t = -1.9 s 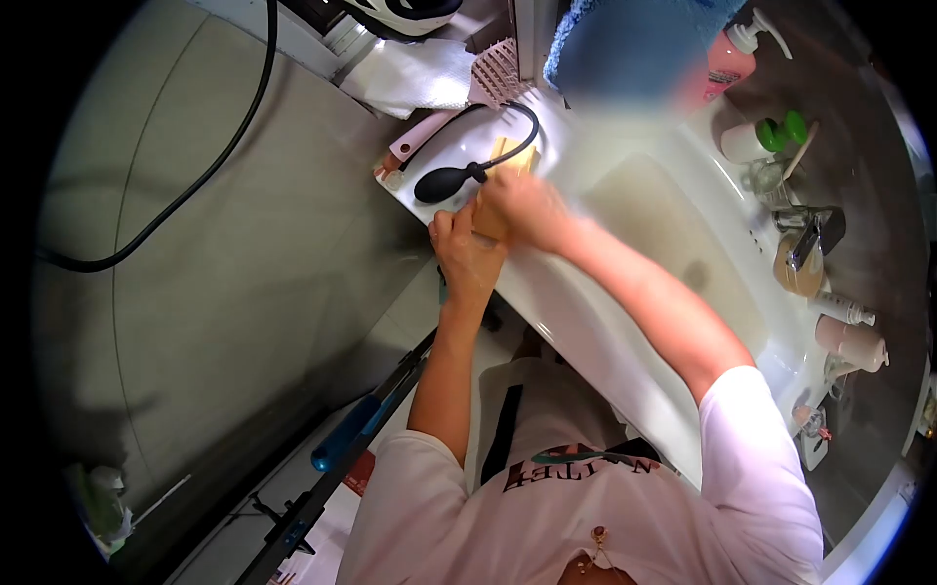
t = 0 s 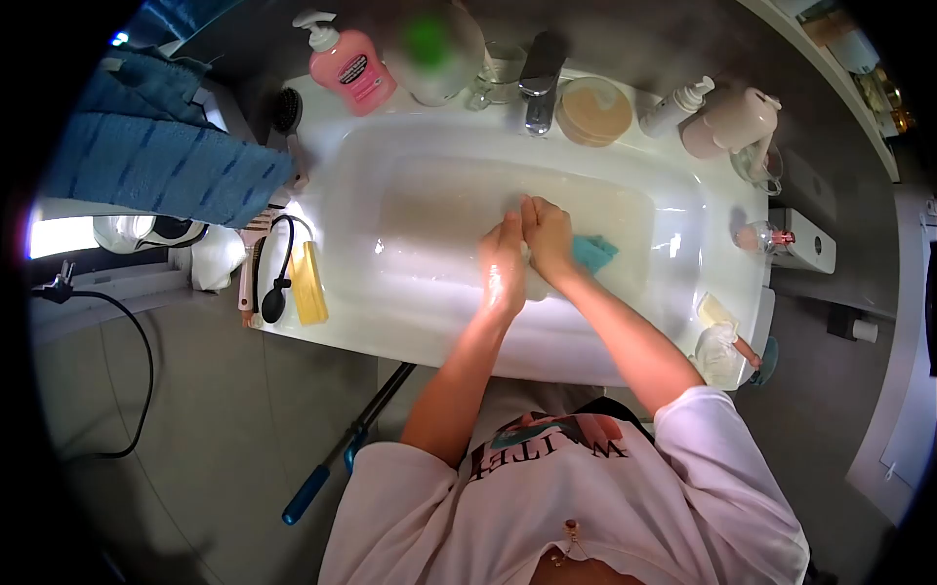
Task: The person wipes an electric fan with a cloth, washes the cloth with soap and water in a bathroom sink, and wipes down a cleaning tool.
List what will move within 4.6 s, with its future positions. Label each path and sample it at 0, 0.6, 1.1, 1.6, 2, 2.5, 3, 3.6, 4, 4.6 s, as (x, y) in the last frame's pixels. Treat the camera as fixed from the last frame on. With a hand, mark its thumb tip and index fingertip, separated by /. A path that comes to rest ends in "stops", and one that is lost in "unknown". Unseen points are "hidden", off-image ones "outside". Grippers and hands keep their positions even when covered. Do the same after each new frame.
white cloth: (533, 278) (533, 274) (542, 274) (533, 244) (534, 237) (571, 228) (554, 289) (556, 270) (550, 282) (542, 265)
left hand: (502, 210)/(520, 231) (510, 204)/(529, 222) (516, 209)/(532, 227) (501, 193)/(521, 215) (535, 210)/(539, 223) (549, 240)/(540, 249) (548, 209)/(560, 211) (541, 206)/(557, 209) (540, 212)/(554, 217) (541, 211)/(555, 223)
right hand: (522, 202)/(521, 220) (527, 208)/(532, 220) (541, 211)/(540, 217) (554, 193)/(555, 209) (511, 227)/(510, 220) (612, 174)/(601, 200) (547, 205)/(548, 216) (546, 198)/(554, 204) (546, 193)/(548, 207) (542, 192)/(547, 208)

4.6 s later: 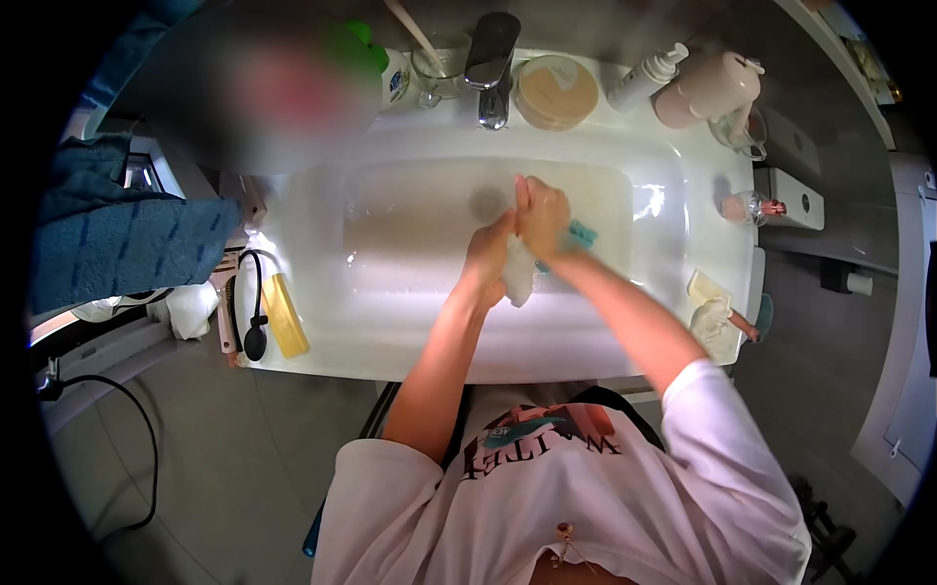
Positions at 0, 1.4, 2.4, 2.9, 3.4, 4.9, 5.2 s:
white cloth: (517, 268) (504, 230) (499, 232) (463, 262) (493, 239) (481, 223) (473, 233)
left hand: (509, 211)/(526, 220) (475, 207)/(484, 208) (466, 218)/(488, 212) (451, 221)/(473, 219) (486, 219)/(488, 211) (458, 225)/(480, 225) (459, 210)/(480, 217)
right hand: (508, 190)/(516, 205) (509, 191)/(515, 193) (505, 191)/(512, 183) (458, 259)/(463, 240) (484, 218)/(490, 218) (485, 222)/(489, 216) (446, 264)/(458, 254)

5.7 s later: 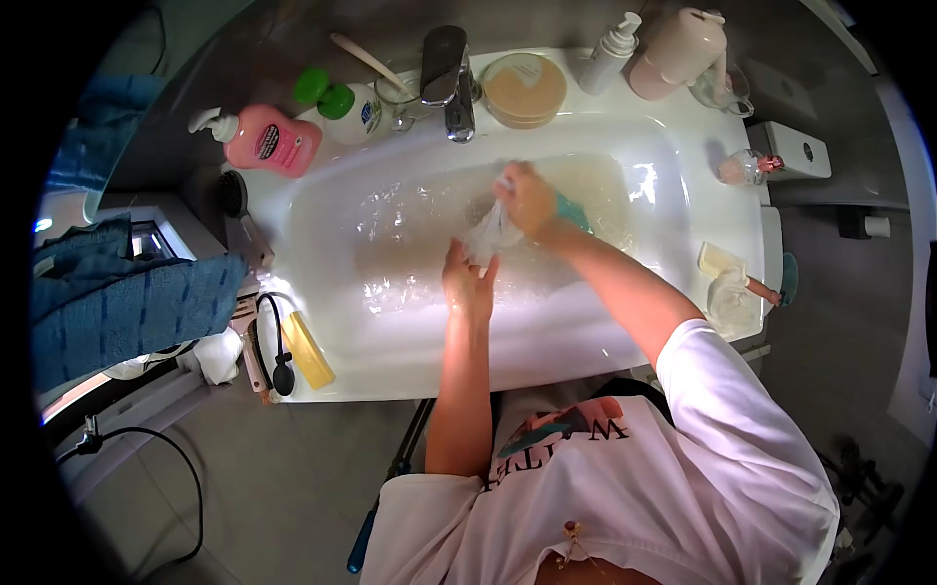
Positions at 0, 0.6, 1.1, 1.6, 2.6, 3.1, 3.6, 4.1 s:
white cloth: (492, 231) (470, 250) (496, 225) (478, 245) (502, 214) (514, 223) (494, 231) (499, 227)
left hand: (454, 241)/(461, 234) (440, 240)/(471, 239) (462, 258)/(452, 251) (460, 239)/(488, 224) (451, 241)/(450, 234) (474, 251)/(478, 251) (512, 230)/(518, 216) (496, 227)/(508, 226)
right hand: (497, 184)/(505, 178) (436, 298)/(442, 288) (500, 196)/(509, 181) (456, 247)/(471, 233) (493, 217)/(497, 207) (512, 220)/(506, 205) (514, 212)/(513, 201) (527, 218)/(497, 219)

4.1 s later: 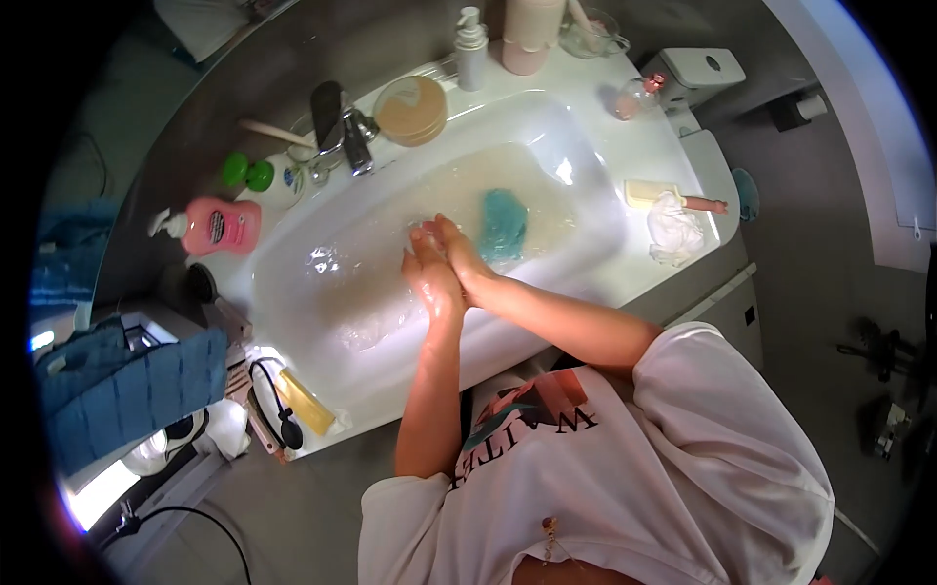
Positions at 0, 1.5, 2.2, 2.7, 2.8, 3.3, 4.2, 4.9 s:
white cloth: (422, 234) (568, 265) (547, 256) (495, 357) (494, 367) (432, 481) (507, 522) (447, 408)
blue-handled broom: (421, 477) (421, 477) (421, 477) (421, 477) (421, 477) (421, 477) (586, 513) (642, 541)
blue long-handled dustpan: (414, 442) (414, 442) (414, 442) (414, 442) (414, 442) (447, 463) (576, 519) (635, 551)
left hand: (417, 233)/(431, 231) (492, 317)/(470, 311) (469, 452)/(456, 437) (445, 517)/(439, 511) (446, 536)/(440, 534) (448, 501)/(441, 503) (609, 531)/(612, 536) (660, 551)/(666, 549)
right hand: (440, 216)/(421, 229) (522, 202)/(534, 226) (511, 241)/(522, 227) (502, 329)/(478, 303) (501, 331)/(483, 314) (421, 418)/(404, 418) (553, 536)/(549, 528) (443, 384)/(417, 382)

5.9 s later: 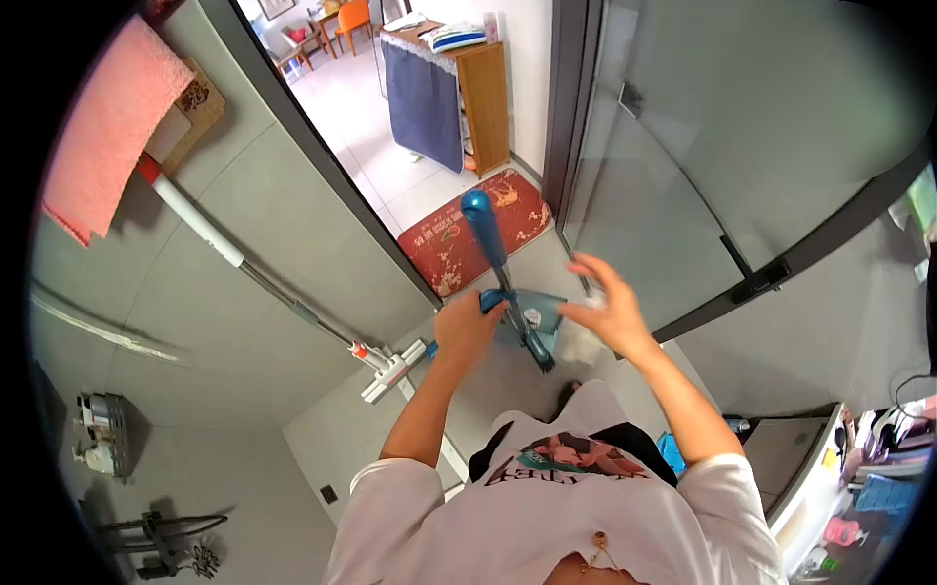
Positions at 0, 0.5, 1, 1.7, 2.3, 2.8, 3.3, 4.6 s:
white cloth: (583, 333) (504, 130) (442, 64) (381, 19) (352, 17) (318, 29) (315, 48) hidden
blue-handled broom: (508, 290) (500, 125) (437, 59) (381, 33) (348, 9) (314, 25) (311, 30) (275, 100)
blue long-handled dustpan: (533, 317) (510, 198) (447, 124) (374, 95) (347, 122) (337, 143) (389, 268) (389, 268)
left hand: (504, 305)/(480, 311) (485, 187)/(467, 187) (440, 116)/(424, 121) (350, 94)/(339, 106) (324, 124)/(319, 136) (328, 144)/(324, 156) (304, 84)/(317, 86) (283, 116)/(284, 117)
right hand: (569, 313)/(581, 261) (479, 129)/(490, 131) (430, 77)/(441, 80) (383, 27)/(387, 30) (342, 27)/(347, 26) (312, 40)/(317, 40) (301, 58)/(302, 57) (294, 76)/(295, 80)

